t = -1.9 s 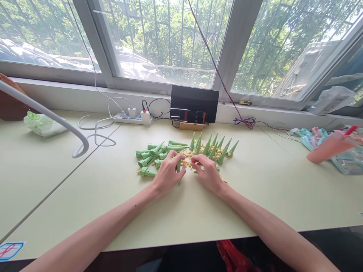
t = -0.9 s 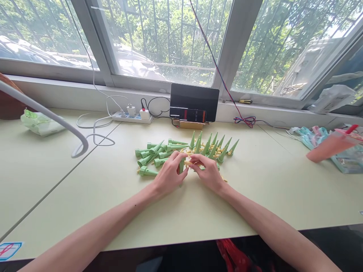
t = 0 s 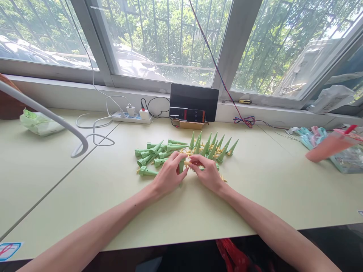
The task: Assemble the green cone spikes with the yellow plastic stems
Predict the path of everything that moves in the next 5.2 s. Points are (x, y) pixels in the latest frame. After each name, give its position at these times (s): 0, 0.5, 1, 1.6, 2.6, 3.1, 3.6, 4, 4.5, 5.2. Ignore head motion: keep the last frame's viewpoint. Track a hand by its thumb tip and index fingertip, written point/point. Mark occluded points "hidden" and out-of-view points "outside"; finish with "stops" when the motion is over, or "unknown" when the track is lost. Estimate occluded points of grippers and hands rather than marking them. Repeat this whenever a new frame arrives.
right hand: (190, 164)/(188, 160) (190, 164)/(189, 161) (191, 163)/(189, 161) (190, 165)/(188, 163) (190, 164)/(188, 168) (189, 164)/(196, 174) (191, 163)/(189, 167) (190, 164)/(187, 166) (191, 163)/(188, 168) (192, 163)/(196, 175)

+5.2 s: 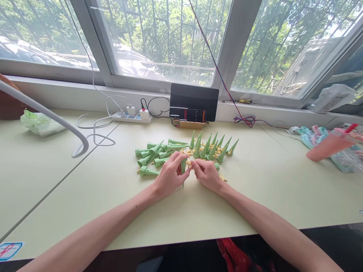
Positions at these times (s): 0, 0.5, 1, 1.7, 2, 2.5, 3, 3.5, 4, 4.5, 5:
right hand: (192, 162)/(196, 174) (190, 165)/(190, 165) (192, 164)/(193, 170) (190, 166)/(191, 166) (191, 165)/(193, 168) (192, 163)/(196, 171) (193, 161)/(192, 165) (191, 165)/(192, 167) (192, 164)/(193, 169) stops

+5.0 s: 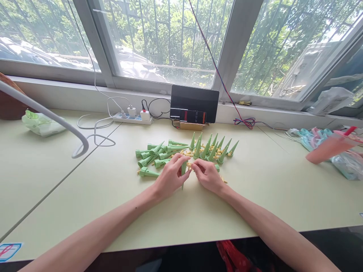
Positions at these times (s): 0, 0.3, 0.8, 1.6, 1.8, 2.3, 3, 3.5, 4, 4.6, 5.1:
green cone spike: (183, 169) (183, 167) (184, 168) (184, 168) (184, 168) (184, 169) (184, 169) (183, 166) (186, 164) (190, 162) (192, 162)
left hand: (189, 169)/(192, 162) (188, 168)/(191, 160) (189, 169)/(192, 160) (190, 169)/(193, 161) (190, 169)/(193, 161) (190, 170)/(193, 163) (189, 171)/(194, 162) (190, 165)/(190, 157) (183, 156)/(184, 153) (187, 159)/(186, 156) (187, 159)/(186, 158)
right hand: (193, 165)/(194, 172) (191, 165)/(191, 167) (192, 165)/(193, 168) (193, 165)/(194, 170) (193, 164)/(194, 171) (193, 165)/(195, 172) (192, 165)/(194, 172) (197, 162)/(198, 169) (189, 174)/(189, 163) (196, 166)/(190, 165) (198, 162)/(194, 162)

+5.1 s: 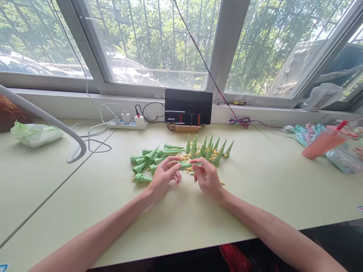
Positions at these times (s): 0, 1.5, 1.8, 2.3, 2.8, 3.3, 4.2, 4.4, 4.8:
green cone spike: (188, 165) (191, 170) (188, 172) (183, 170) (182, 169) (182, 169) (225, 158) stops
left hand: (182, 163)/(182, 162) (185, 174)/(186, 160) (189, 178)/(187, 165) (181, 173)/(181, 163) (178, 171)/(181, 162) (180, 171)/(183, 161) (186, 175)/(190, 175) (187, 176)/(190, 177) (187, 178)/(190, 179)
right hand: (194, 166)/(190, 166) (195, 165)/(194, 167) (194, 167)/(193, 168) (190, 166)/(190, 164) (187, 174)/(188, 170) (186, 176)/(182, 175) (226, 142)/(233, 153) (224, 146)/(234, 154) (226, 146)/(235, 154)

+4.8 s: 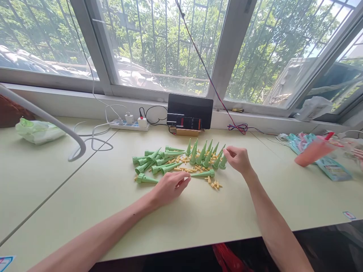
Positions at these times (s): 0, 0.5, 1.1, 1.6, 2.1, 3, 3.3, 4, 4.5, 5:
green cone spike: (170, 167) (170, 167) (170, 167) (173, 166) (176, 165) (176, 162) (178, 166) (179, 168) (180, 169) (179, 171)
left hand: (187, 179)/(190, 181) (188, 180)/(190, 183) (190, 182)/(180, 192) (179, 169)/(184, 165) (172, 169)/(172, 171) (176, 165)/(178, 160) (178, 165)/(178, 156) (182, 168)/(179, 170) (182, 167)/(176, 174) (184, 166)/(176, 174)
right hand: (225, 150)/(233, 159) (226, 152)/(231, 159) (232, 146)/(232, 154) (192, 173)/(195, 180) (190, 173)/(185, 169) (190, 173)/(184, 171) (191, 174)/(184, 173) (190, 173)/(189, 170) (188, 171)/(188, 170) (187, 173)/(187, 173)

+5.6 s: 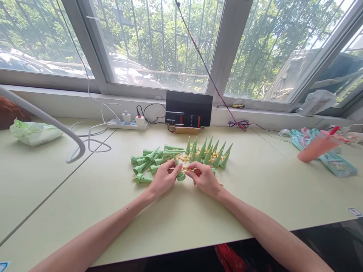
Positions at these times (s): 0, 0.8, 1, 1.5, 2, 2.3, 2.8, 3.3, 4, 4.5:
green cone spike: (179, 170) (180, 173) (181, 175) (183, 176) (183, 177) (182, 176) (184, 170) stops
yellow plastic stem: (186, 171) (187, 174) (189, 175) (189, 176) (190, 177) (189, 175) (189, 170) (187, 173) stops
left hand: (184, 164)/(180, 172) (185, 167)/(185, 172) (186, 169)/(185, 174) (186, 174)/(186, 179) (187, 176)/(188, 180) (185, 178)/(188, 179) (183, 173)/(186, 174) (181, 172)/(186, 168) (183, 174)/(184, 179) (183, 173)/(180, 182)
right hand: (186, 172)/(187, 173) (187, 174)/(190, 175) (188, 175)/(191, 176) (189, 178)/(192, 180) (190, 176)/(195, 184) (190, 175)/(194, 183) (192, 169)/(193, 177) (189, 169)/(188, 181) (188, 172)/(187, 183) (187, 178)/(192, 190)

